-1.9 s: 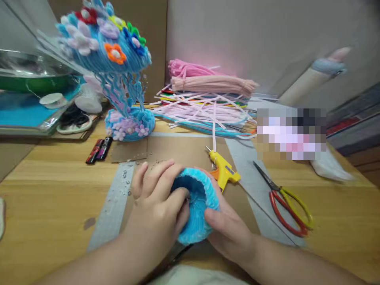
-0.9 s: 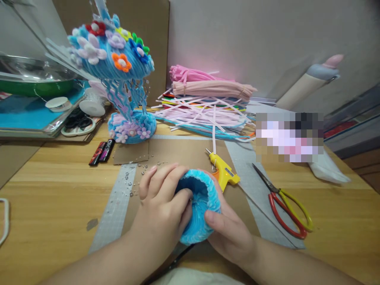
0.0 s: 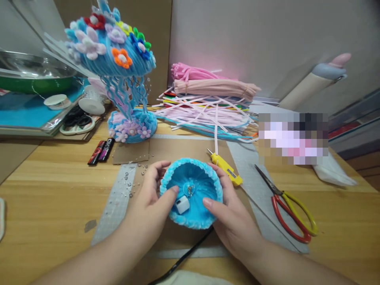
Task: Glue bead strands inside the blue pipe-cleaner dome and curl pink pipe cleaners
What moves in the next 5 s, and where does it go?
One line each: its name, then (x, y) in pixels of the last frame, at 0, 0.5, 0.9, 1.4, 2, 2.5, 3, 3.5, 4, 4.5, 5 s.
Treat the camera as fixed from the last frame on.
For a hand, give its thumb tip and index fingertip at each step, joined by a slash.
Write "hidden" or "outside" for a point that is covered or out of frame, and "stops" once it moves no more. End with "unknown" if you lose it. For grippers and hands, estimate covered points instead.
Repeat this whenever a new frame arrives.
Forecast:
blue pipe-cleaner dome: (191, 193) (201, 210) (192, 195) (194, 198) (193, 204) (192, 209) (188, 214) (189, 210) (184, 217) stops
small LED light with white switch box: (182, 205) (199, 224) (197, 206) (200, 212) (194, 216) hidden hidden hidden hidden hidden hidden
left hand: (179, 182)/(172, 165) (189, 193)/(194, 178) (189, 198)/(180, 171) (185, 192)/(176, 172) (175, 199)/(177, 167) (179, 204)/(183, 192) (185, 207)/(186, 204) (184, 200)/(186, 207) (180, 201)/(182, 210) (178, 207)/(180, 210) (181, 207)/(180, 212)
right hand: (207, 193)/(208, 167) (220, 180)/(213, 166) (209, 192)/(214, 165) (205, 192)/(207, 169) (203, 199)/(203, 175) (209, 184)/(189, 181) (203, 207)/(192, 181) (202, 199)/(189, 194) (195, 208)/(191, 180) (199, 214)/(192, 219) (199, 218)/(188, 216)

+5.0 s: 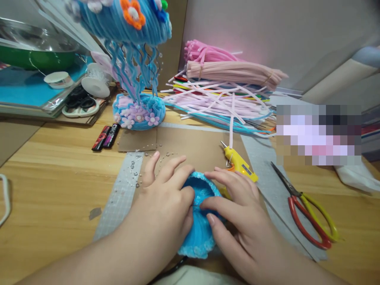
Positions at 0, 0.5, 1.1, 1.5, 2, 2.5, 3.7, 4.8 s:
right hand: (214, 216)/(201, 213) (211, 216)/(199, 220) (208, 222)/(199, 227) (206, 224)/(194, 221) (212, 222)/(202, 230) (214, 222)/(201, 228) (214, 217)/(200, 217) (208, 218)/(194, 210)

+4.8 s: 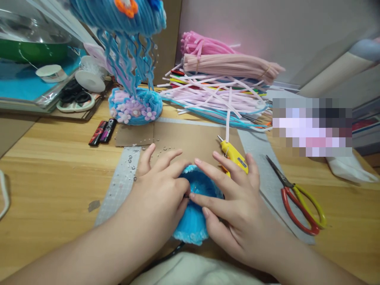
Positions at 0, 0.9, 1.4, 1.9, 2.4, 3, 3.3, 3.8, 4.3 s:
left hand: (187, 192)/(188, 198) (188, 197)/(187, 198) (195, 189)/(192, 196) (192, 184)/(190, 195) (185, 184)/(187, 191) (185, 183)/(185, 190) (183, 185)/(185, 192) (183, 184)/(185, 192) (175, 200)/(178, 203)
right hand: (202, 207)/(189, 200) (205, 202)/(191, 199) (204, 206)/(192, 202) (202, 209)/(186, 199) (202, 205)/(185, 190) (202, 209)/(182, 196) (204, 213)/(181, 203) (203, 216)/(181, 209) (207, 214)/(187, 211)

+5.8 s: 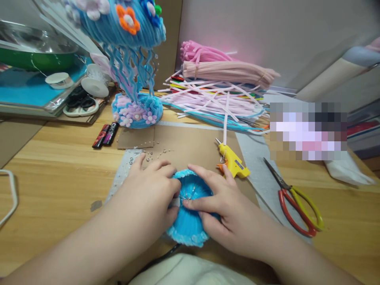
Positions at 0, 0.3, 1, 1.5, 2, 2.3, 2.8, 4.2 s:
blue pipe-cleaner dome: (189, 207) (190, 206) (190, 210) (200, 213) (191, 195) stops
small LED light with white switch box: (175, 202) (175, 201) (191, 216) (206, 230) hidden hidden hidden hidden
left hand: (174, 200)/(173, 203) (173, 199)/(174, 202) (176, 192)/(177, 197) (182, 189)/(177, 168) (174, 185)/(177, 169) (174, 185)/(177, 171) (175, 185)/(177, 171) (178, 197)/(185, 175)
right hand: (203, 210)/(181, 208) (205, 209)/(181, 208) (211, 229)/(192, 231) (214, 227)/(201, 232) (217, 232)/(196, 222) (213, 226)/(192, 219) (204, 225)/(187, 214) (202, 214)/(185, 202)

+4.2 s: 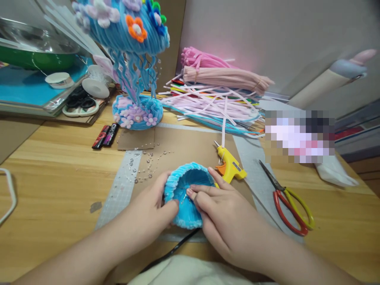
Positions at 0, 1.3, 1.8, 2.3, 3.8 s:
blue pipe-cleaner dome: (189, 196) (192, 197) (193, 197) (225, 160) (182, 120)
left hand: (179, 198)/(185, 177) (185, 191)/(183, 171) (185, 190)/(184, 173) (191, 203)/(189, 132) (170, 64)/(189, 86)
right hand: (202, 215)/(186, 203) (208, 187)/(205, 193) (209, 190)/(205, 192) (214, 174)/(199, 163) (217, 162)/(207, 168)

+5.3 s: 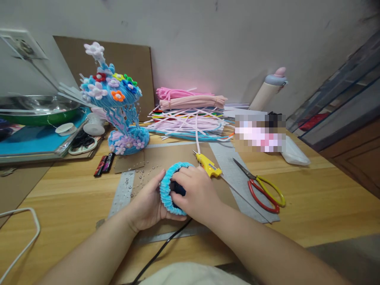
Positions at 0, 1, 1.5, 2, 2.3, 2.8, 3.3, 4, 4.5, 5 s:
blue pipe-cleaner dome: (179, 188) (169, 181) (172, 180) (172, 183) (172, 182) (171, 183) (172, 183) (173, 182) (172, 184) (175, 189)
small LED light with white switch box: hidden (156, 180) (162, 180) (163, 185) (162, 182) (162, 181) (163, 181) (163, 181) (164, 183) hidden
left hand: (169, 173)/(185, 181) (150, 164)/(157, 164) (162, 182)/(164, 177) (161, 186)/(161, 183) (161, 182)/(162, 181) (164, 174)/(164, 169) (163, 176)/(166, 169) (166, 176)/(166, 170) (164, 180)/(163, 173) (168, 188)/(170, 175)
right hand: (171, 188)/(171, 186) (182, 164)/(168, 167) (181, 170)/(176, 164) (180, 171)/(176, 166) (181, 170)/(177, 168) (182, 171)/(176, 165) (183, 168)/(176, 165) (186, 169)/(177, 163) (176, 186)/(169, 181) (174, 187)/(170, 185)

